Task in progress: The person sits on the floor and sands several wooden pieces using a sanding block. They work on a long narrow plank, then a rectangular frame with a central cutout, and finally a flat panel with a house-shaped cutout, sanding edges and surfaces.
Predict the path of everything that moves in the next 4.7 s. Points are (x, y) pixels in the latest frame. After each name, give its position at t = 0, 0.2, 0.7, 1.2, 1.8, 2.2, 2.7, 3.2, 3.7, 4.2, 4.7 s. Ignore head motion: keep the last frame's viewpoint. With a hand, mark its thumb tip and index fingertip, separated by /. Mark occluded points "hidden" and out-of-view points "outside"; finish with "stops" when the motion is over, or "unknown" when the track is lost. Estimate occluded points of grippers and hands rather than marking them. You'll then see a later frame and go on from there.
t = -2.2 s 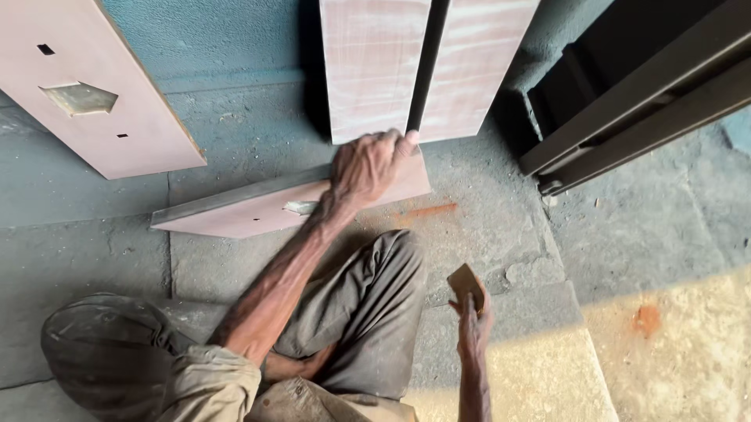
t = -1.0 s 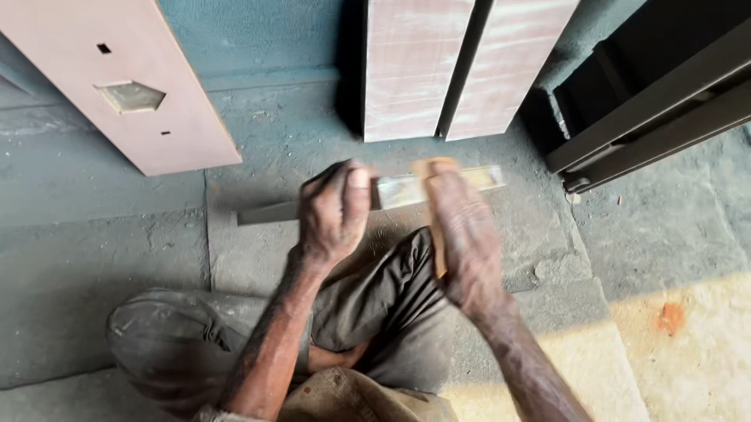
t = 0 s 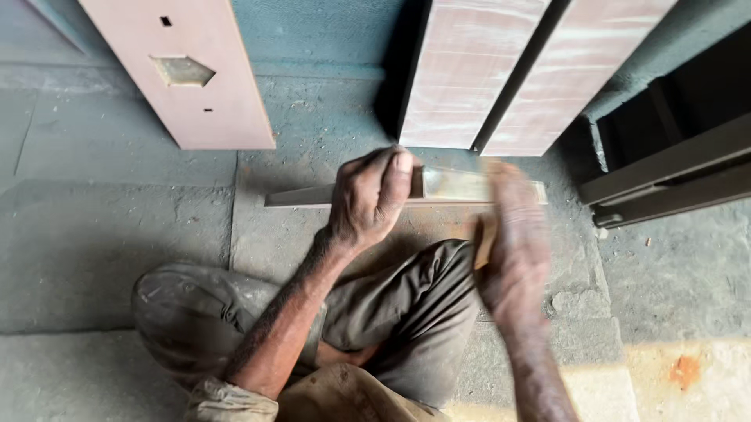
pink-faced metal panel with cutout: (413, 192) (427, 205) (397, 194) (422, 211) (412, 212) (401, 205) (402, 202) (413, 205) (398, 198) stops
orange-brown sandpaper piece: (488, 220) (438, 223) (516, 223) (441, 239) (436, 245) (438, 237) (568, 246) (466, 238) (456, 238) (513, 227) (410, 240)
left hand: (415, 161)/(422, 173) (415, 164)/(419, 176) (382, 159)/(394, 171) (412, 173)/(416, 185) (410, 177)/(413, 175) (375, 179)/(391, 187) (355, 167)/(374, 178) (408, 182)/(411, 187) (353, 157)/(368, 168) (352, 164)/(372, 180) (363, 164)/(377, 177)
right hand: (483, 212)/(498, 173) (457, 222)/(466, 185) (506, 228)/(511, 193) (438, 249)/(448, 215) (441, 251)/(454, 212) (435, 236)/(465, 199) (558, 250)/(568, 220) (459, 227)/(485, 183) (452, 227)/(468, 188) (506, 237)/(531, 206) (431, 223)/(445, 185)

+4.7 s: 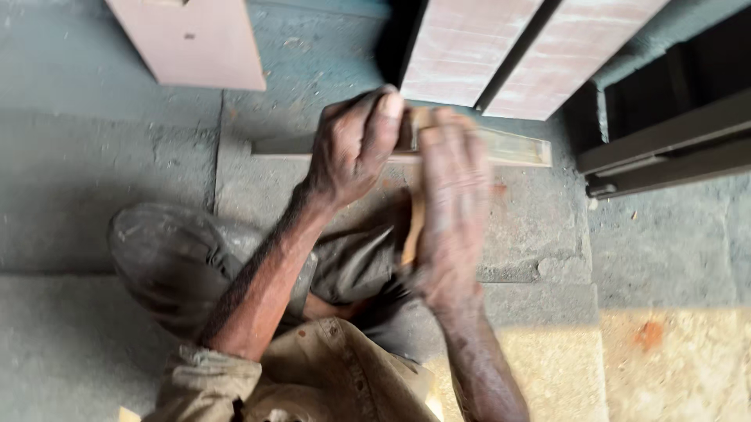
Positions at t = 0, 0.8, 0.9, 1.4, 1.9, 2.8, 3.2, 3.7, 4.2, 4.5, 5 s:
pink-faced metal panel with cutout: (405, 145) (392, 154) (383, 144) (379, 143) (333, 136) (252, 147) (249, 145) (247, 137) (246, 131) (252, 135) (230, 142)
orange-brown sandpaper piece: (419, 188) (396, 193) (502, 178) (490, 183) (430, 154) (377, 168) (388, 170) (275, 159) (310, 151) (355, 168) (384, 173)
left hand: (373, 98)/(385, 119) (378, 125)/(380, 128) (356, 103)/(373, 123) (289, 92)/(314, 107) (146, 97)/(187, 74) (50, 107)/(93, 135) (58, 97)/(101, 128) (135, 76)/(161, 96) (131, 76)/(167, 81) (51, 88)/(96, 92) (37, 103)/(88, 97)
right hand: (442, 171)/(464, 125) (418, 167)/(434, 128) (472, 162)/(497, 110) (488, 191)/(506, 162) (408, 140)/(450, 95) (378, 182)/(385, 150) (379, 182)/(389, 151) (310, 174)/(309, 136) (328, 179)/(331, 141) (380, 169)/(383, 143) (392, 180)/(401, 154)

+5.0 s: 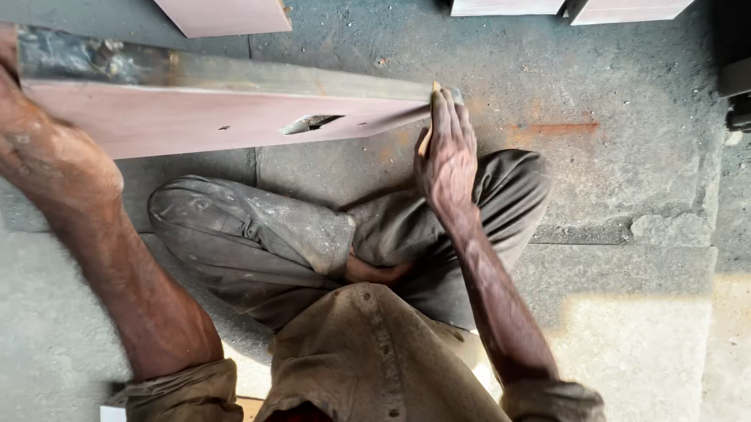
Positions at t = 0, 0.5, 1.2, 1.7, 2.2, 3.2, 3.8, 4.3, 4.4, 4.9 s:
pink-faced metal panel with cutout: (241, 108) (241, 109) (242, 98) (245, 92) (242, 101) (255, 95) (229, 99) (245, 105) (256, 103) (231, 107)
orange-brown sandpaper piece: (432, 120) (326, 115) (340, 97) (336, 117) (388, 117) (369, 109) (354, 89) (226, 60) (222, 114) (273, 114)
left hand: (19, 96)/(81, 76) (99, 37)/(163, 32) (150, 0)/outside (120, 39)/(138, 29) (28, 58)/(82, 56) (32, 46)/(47, 12) outside/(167, 0) outside (208, 8)/(214, 5) (150, 4)/outside
right hand: (442, 127)/(453, 93) (322, 107)/(335, 38) (318, 98)/(305, 32) (352, 120)/(352, 72) (380, 120)/(388, 78) (373, 118)/(384, 63) (373, 106)/(325, 40) (251, 100)/(206, 31) (256, 131)/(199, 41) (294, 123)/(249, 71)

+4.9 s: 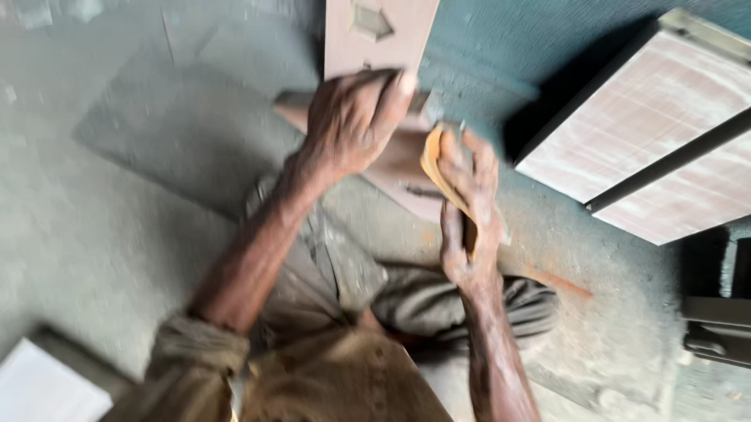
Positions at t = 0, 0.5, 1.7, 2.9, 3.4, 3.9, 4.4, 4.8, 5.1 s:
pink-faced metal panel with cutout: (399, 158) (402, 163) (357, 162) (377, 161) (357, 163) (509, 214) (532, 211) (537, 204) (378, 176)
orange-brown sandpaper piece: (444, 178) (519, 180) (482, 230) (411, 197) (495, 218) (731, 221) (709, 189) (678, 182) (564, 275)
left hand: (408, 87)/(404, 81) (399, 79)/(402, 90) (256, 80)/(263, 95) (273, 99)/(284, 88) (253, 83)/(260, 81) (319, 144)/(332, 137) (392, 142)/(394, 137) (573, 145)/(540, 95) (341, 86)/(338, 74)
right hand: (451, 189)/(450, 148) (507, 206)/(529, 159) (468, 235)/(488, 209) (431, 209)/(450, 175) (509, 221)/(495, 216) (750, 247)/outside (731, 207)/outside (668, 225)/(723, 208) (575, 283)/(584, 269)

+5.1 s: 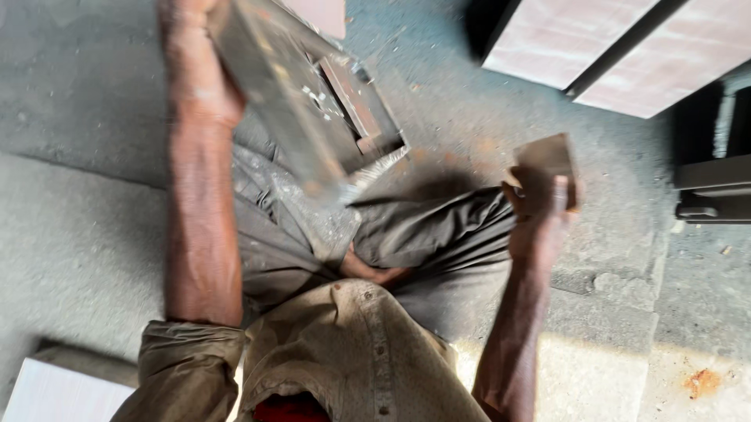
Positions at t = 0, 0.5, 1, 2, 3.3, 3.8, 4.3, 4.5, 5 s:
pink-faced metal panel with cutout: (307, 103) (257, 152) (255, 167) (289, 160) (251, 177) (250, 183) (289, 163) (291, 160) (276, 168)
orange-brown sandpaper piece: (546, 170) (377, 185) (400, 178) (305, 246) (381, 180) (375, 175) (346, 200) (279, 275) (401, 171)
left hand: outside (134, 118)/(150, 97) (135, 149)/(153, 131) (176, 161)/(177, 167) (117, 159)/(134, 145) (113, 174)/(120, 148) (166, 167)/(163, 160) (176, 162)/(169, 152) (159, 162)/(146, 143)
right hand: (557, 176)/(567, 159) (402, 180)/(402, 158) (400, 184)/(398, 158) (308, 237)/(313, 195) (374, 196)/(378, 169) (370, 184)/(373, 154) (320, 224)/(327, 194) (294, 264)/(275, 243) (398, 182)/(404, 151)

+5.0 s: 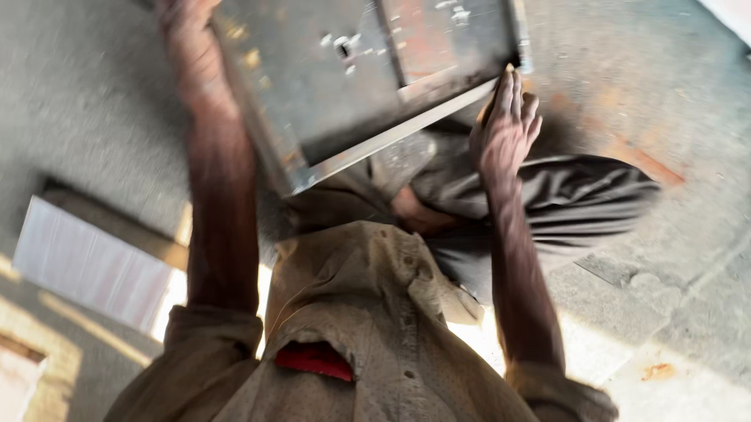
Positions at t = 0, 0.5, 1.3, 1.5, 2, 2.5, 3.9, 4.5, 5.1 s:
pink-faced metal panel with cutout: (364, 59) (357, 57) (404, 57) (419, 41) (480, 32) (499, 29) (471, 20) (492, 24) (458, 48)
orange-brown sandpaper piece: (493, 100) (498, 98) (383, 188) (468, 183) (391, 46) (396, 144) (381, 149) (399, 42) outside
left hand: (219, 5)/outside outside outside outside outside outside outside outside outside
right hand: (482, 113)/(507, 75) (500, 115)/(511, 79) (407, 194)/(401, 161) (462, 191)/(469, 146) (373, 142)/(406, 41) (378, 162)/(415, 51) (369, 175)/(398, 108) (388, 122)/(421, 18) outside

